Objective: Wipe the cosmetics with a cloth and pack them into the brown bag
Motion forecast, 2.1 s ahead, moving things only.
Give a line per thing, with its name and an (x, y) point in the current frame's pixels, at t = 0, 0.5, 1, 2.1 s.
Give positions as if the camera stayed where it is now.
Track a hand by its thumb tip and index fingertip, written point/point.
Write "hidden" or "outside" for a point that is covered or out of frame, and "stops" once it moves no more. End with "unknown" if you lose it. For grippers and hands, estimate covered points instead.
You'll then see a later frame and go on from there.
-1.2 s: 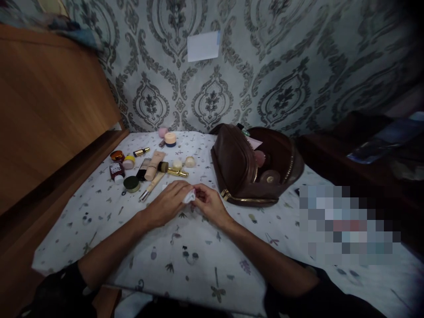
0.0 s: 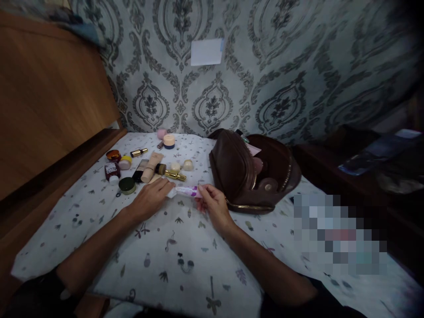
white and purple tube with pink cap: (187, 191) (184, 189) (185, 189) (196, 191)
left hand: (167, 190)/(174, 188) (164, 191)/(171, 189) (166, 192)/(171, 191) (182, 198)/(183, 199)
right hand: (198, 185)/(198, 194) (192, 192)/(191, 184) (196, 188)/(195, 183) (192, 192)/(195, 197)

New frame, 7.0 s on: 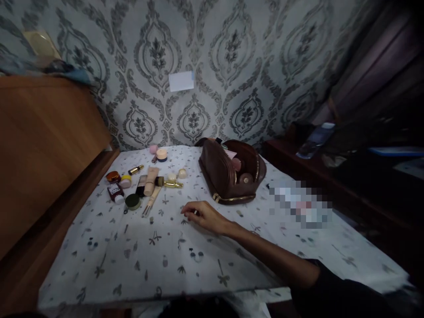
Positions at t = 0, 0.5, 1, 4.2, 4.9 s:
foundation bottle with black cap: (141, 185) (141, 185) (141, 185) (162, 203) (162, 202)
right hand: (188, 214)/(181, 216) (175, 214)/(168, 217) (147, 195)/(143, 187) (159, 218)/(156, 191) (160, 213)/(160, 192)

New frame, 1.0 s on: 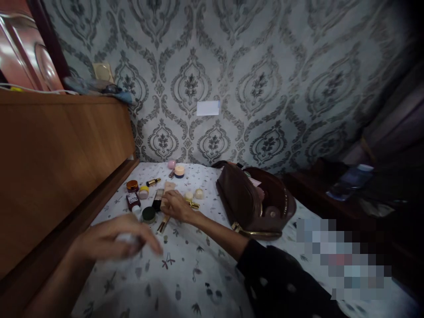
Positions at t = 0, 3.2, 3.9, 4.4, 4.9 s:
white wiping cloth: hidden (130, 201) (124, 201) (176, 219) (187, 223)
foundation bottle with black cap: (158, 200) (177, 222) (178, 220) (192, 229) (197, 231)
right hand: (164, 210)/(161, 200) (174, 238)/(173, 208) (175, 232)/(177, 209) (201, 242)/(197, 226) (201, 242)/(199, 229)

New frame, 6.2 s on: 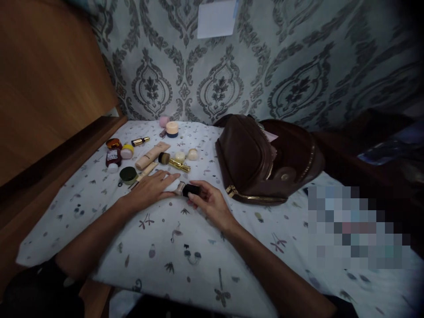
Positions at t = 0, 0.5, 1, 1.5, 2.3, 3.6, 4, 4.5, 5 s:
white wiping cloth: (172, 185) (165, 187) (176, 192) (164, 187) (159, 178) (170, 178) (169, 181) (173, 191) (176, 186)
left hand: (176, 194)/(179, 176) (173, 196)/(173, 189) (177, 187)/(183, 178) (167, 177)/(170, 178) (158, 181)/(165, 171) (170, 179)/(174, 173) (172, 181)/(176, 175) (181, 191)/(184, 190) (180, 186)/(186, 179)
right hand: (187, 195)/(188, 184) (186, 199)/(188, 188) (186, 194)/(192, 193) (186, 199)/(190, 195) (188, 200)/(189, 184) (190, 190)/(189, 187) (189, 196)/(191, 185) (195, 192)/(196, 191) (187, 195)/(190, 193)

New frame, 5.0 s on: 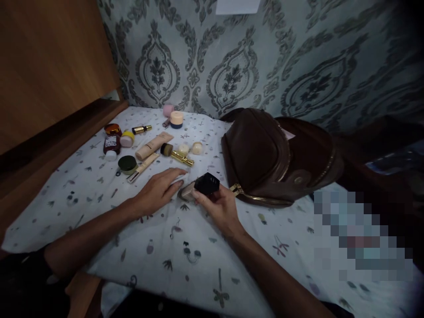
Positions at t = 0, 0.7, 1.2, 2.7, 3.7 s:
white wiping cloth: (179, 180) (178, 176) (177, 164) (186, 180) (166, 176)
foundation bottle with black cap: (199, 187) (190, 183) stops
left hand: (183, 181)/(190, 174) (196, 179)/(194, 173) (182, 161)/(185, 154) (184, 184)/(190, 179) (174, 164)/(174, 162)
right hand: (191, 191)/(193, 189) (181, 196)/(182, 190) (185, 194)/(191, 198) (184, 197)/(190, 179) (197, 186)/(189, 186)

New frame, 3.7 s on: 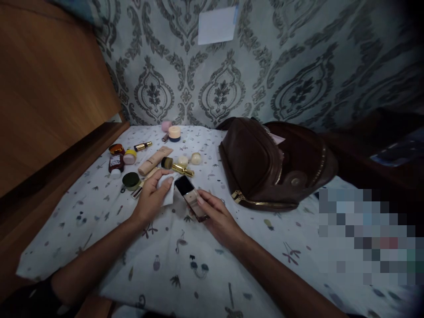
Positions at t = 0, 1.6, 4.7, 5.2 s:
foundation bottle with black cap: (191, 197) (198, 212) hidden hidden
left hand: (173, 176)/(174, 175) (178, 188)/(179, 182) (183, 203)/(190, 201) (173, 189)/(178, 187)
right hand: (196, 197)/(189, 197) (197, 213)/(189, 200) (221, 235)/(207, 232) unknown

